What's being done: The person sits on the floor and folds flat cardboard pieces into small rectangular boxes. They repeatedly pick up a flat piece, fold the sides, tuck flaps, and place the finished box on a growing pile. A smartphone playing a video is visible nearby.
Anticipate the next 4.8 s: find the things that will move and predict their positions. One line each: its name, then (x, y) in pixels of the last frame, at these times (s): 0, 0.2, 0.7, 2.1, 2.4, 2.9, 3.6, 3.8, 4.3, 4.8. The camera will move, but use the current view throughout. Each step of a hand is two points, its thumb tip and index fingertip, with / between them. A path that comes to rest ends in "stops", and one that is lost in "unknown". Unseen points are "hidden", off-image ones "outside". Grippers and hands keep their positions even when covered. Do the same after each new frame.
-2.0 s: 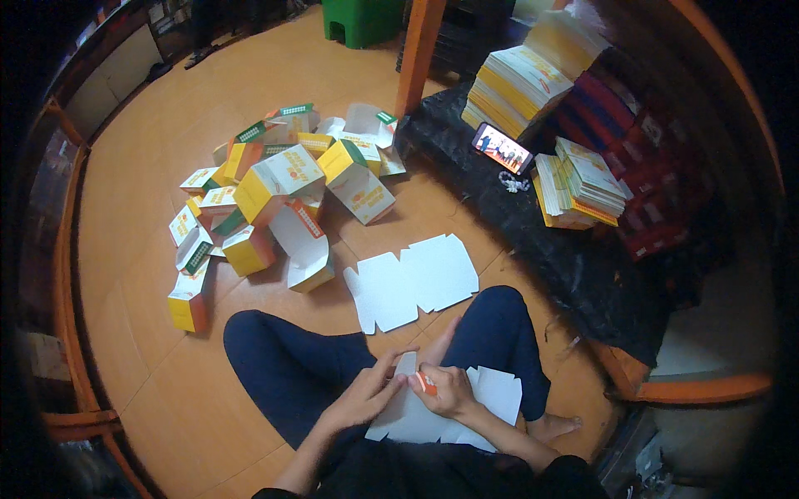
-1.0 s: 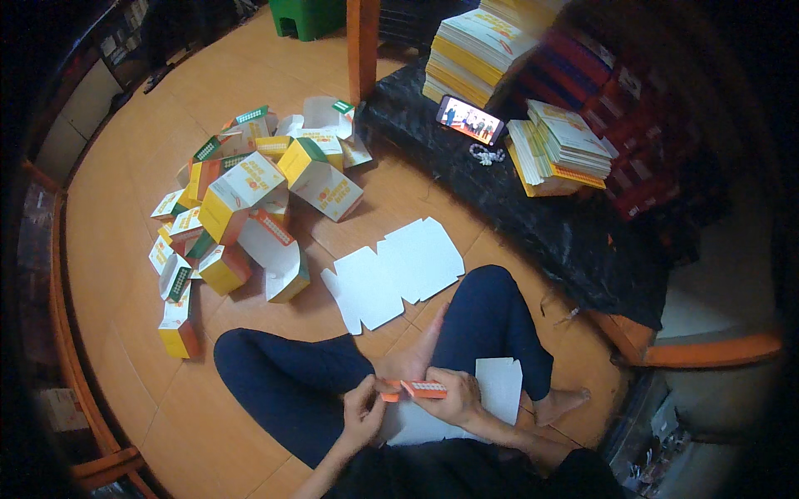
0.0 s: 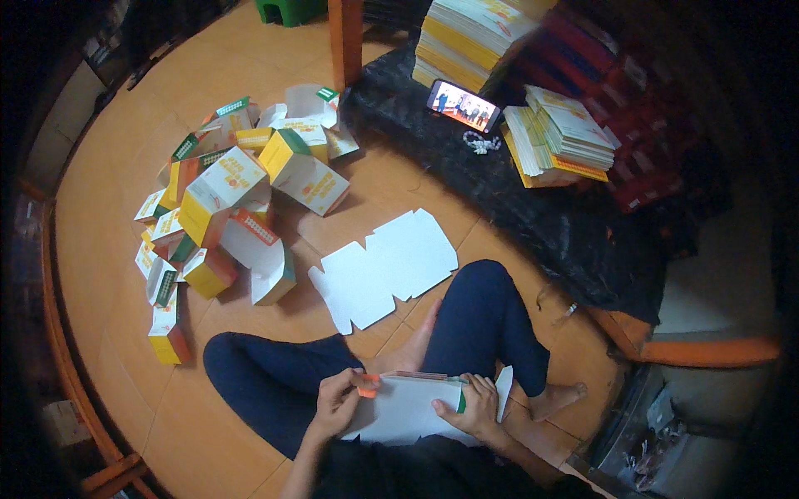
stack of flat cardboard box blanks: (422, 407) (427, 411) (425, 412) (472, 353) (502, 358) (472, 385) (473, 349) (490, 343) (435, 398) (429, 405)
left hand: (358, 389)/(367, 385) (357, 397)/(366, 395) (361, 395)/(367, 394) (364, 405)/(357, 397) (472, 404)/(455, 317) (464, 328)/(470, 328) (370, 327)/(395, 314) (389, 360)/(427, 330) (388, 349)/(396, 349) (377, 376)/(376, 363)
right hand: (430, 406)/(458, 376) (472, 424)/(461, 388) (490, 386)/(492, 398) (567, 316)/(560, 306) (555, 340)/(545, 323) (486, 330)/(482, 322) (516, 303)/(525, 249) (508, 313)/(499, 275) (410, 371)/(409, 357) (393, 394)/(402, 374)

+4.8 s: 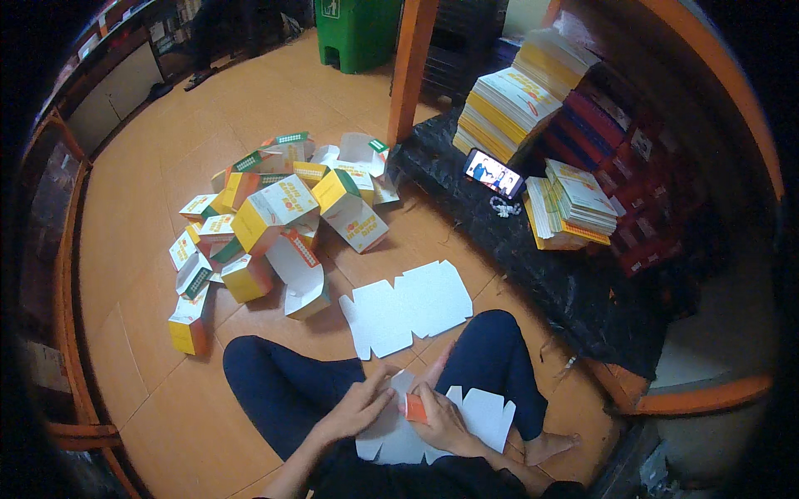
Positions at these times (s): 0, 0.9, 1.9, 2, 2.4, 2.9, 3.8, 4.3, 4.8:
stack of flat cardboard box blanks: (434, 427) (437, 435) (434, 440) (438, 439) (434, 441) (440, 418) (477, 394) (461, 390) (456, 396)
left hand: (392, 393)/(392, 384) (385, 405)/(390, 403) (378, 415)/(386, 415) (378, 417)/(386, 416) (375, 412)/(379, 411) (364, 394)/(362, 389) (438, 396)/(427, 368) (446, 349)/(448, 343) (433, 381)/(434, 364)
right hand: (402, 414)/(414, 397) (409, 451)/(420, 406) (471, 405)/(471, 418) (481, 392)/(484, 406) (492, 397)/(497, 414) (539, 384)/(510, 388) (486, 331)/(488, 330) (494, 341)/(520, 327) (478, 400)/(477, 381)

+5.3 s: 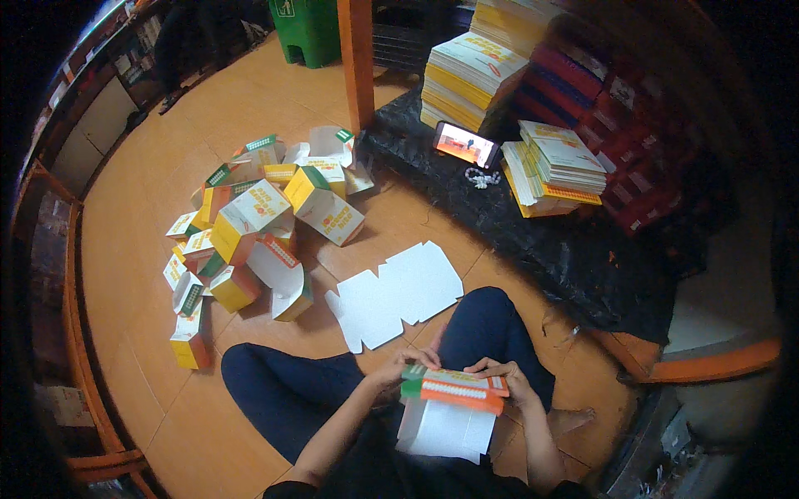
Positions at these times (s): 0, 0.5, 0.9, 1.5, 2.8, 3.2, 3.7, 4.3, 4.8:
stack of flat cardboard box blanks: (452, 405) (458, 398) (462, 413) (464, 420) (451, 418) (450, 417) (426, 428) (436, 373) (381, 373)
left hand: (424, 367)/(436, 370) (436, 382)/(437, 365) (450, 392)/(465, 376) (452, 396)/(455, 358) (418, 407)/(423, 403) (421, 404)/(429, 411) (400, 378)/(398, 378) (418, 404)/(416, 360) (360, 347)/(359, 344)
right hand: (487, 379)/(474, 374) (508, 391)/(489, 380) (476, 367)/(472, 380) (470, 361)/(471, 384) (454, 362)/(442, 377) (456, 357)/(444, 371) (407, 361)/(408, 379) (468, 308)/(446, 313) (409, 310)/(390, 323)

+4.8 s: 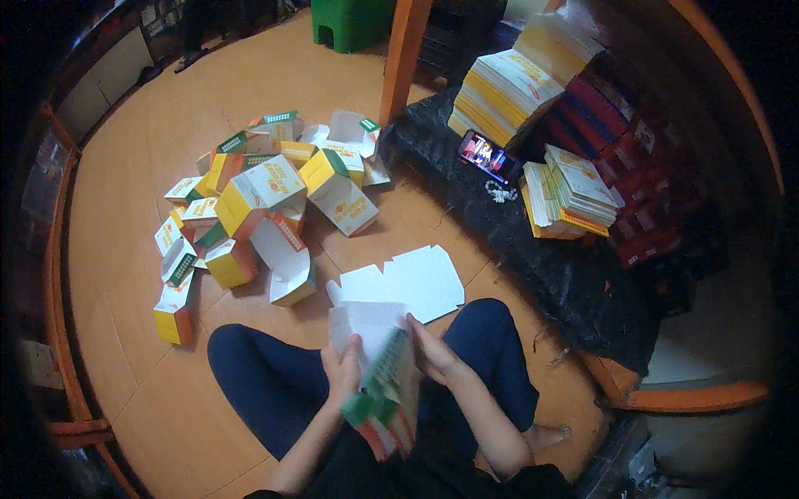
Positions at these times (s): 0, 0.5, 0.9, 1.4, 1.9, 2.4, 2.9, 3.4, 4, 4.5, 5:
stack of flat cardboard box blanks: (378, 372) (386, 312) (383, 310) (383, 311) (382, 311) (382, 310) (382, 310) (382, 310) (393, 304) stops
left hand: (359, 342)/(357, 339) (333, 317)/(329, 309) (329, 322)/(327, 318) (330, 322)/(328, 319) (329, 321)/(327, 319) (329, 321)/(326, 318) (329, 322)/(326, 317) (314, 309)/(323, 311) (320, 308)/(335, 303) (315, 303)/(335, 301) (336, 317)/(333, 296)
right hand: (416, 311)/(391, 322) (475, 215)/(487, 200) (480, 170)/(483, 135) (478, 163)/(479, 135) (477, 157)/(483, 135) (478, 165)/(484, 135) (479, 164)/(484, 134) (430, 192)/(438, 171) (326, 328)/(330, 308) (325, 335)/(332, 307) (338, 323)/(336, 308)

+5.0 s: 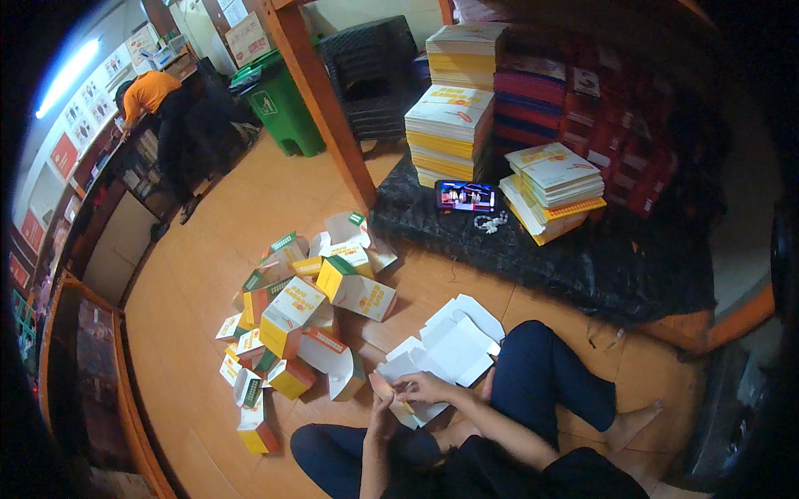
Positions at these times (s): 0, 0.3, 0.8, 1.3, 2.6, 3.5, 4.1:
stack of flat cardboard box blanks: (437, 367) (422, 375) (417, 361) stops
single printed cardboard box blank: (406, 397) (437, 350) (458, 389) (462, 417) (352, 417) (350, 410) (349, 408)
left hand: (393, 393)/(387, 376) (391, 390)/(372, 380) (374, 418)/(379, 412) (372, 417)/(368, 413) (368, 421)/(352, 407) (376, 415)/(366, 402) (375, 412)/(360, 397)
right hand: (398, 397)/(394, 384) (431, 351)/(432, 350) (395, 402)/(384, 381) (393, 411)/(378, 403) (380, 421)/(348, 409) (387, 412)/(371, 401) (377, 414)/(372, 407)

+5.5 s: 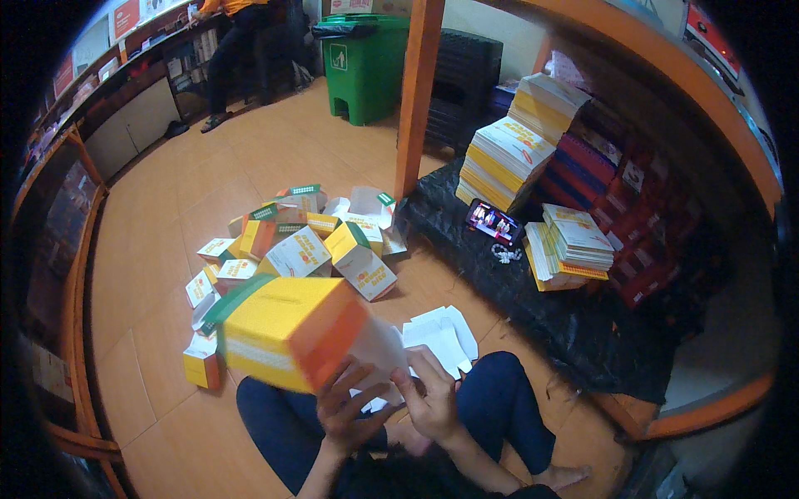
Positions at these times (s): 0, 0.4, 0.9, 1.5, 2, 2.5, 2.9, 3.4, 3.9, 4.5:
single printed cardboard box blank: (318, 339) (323, 427) (327, 374) (325, 376) (332, 368) (316, 383) (362, 385) (356, 397) (336, 382) (343, 382)
left hand: (388, 399)/(377, 385) (371, 421)/(366, 402) (371, 396)/(368, 385) (366, 391)/(359, 373) (370, 397)/(347, 371) (356, 387)/(342, 369) (306, 379)/(331, 354) (369, 401)/(354, 384) (359, 389)/(353, 384) (295, 369)/(301, 371)
right hand: (394, 365)/(392, 360) (401, 399)/(380, 379) (391, 392)/(391, 380) (388, 393)/(381, 381) (380, 389)/(379, 381) (368, 394)/(364, 386) (390, 375)/(397, 365) (388, 384)/(394, 376) (372, 396)/(373, 380) (383, 388)/(364, 355)

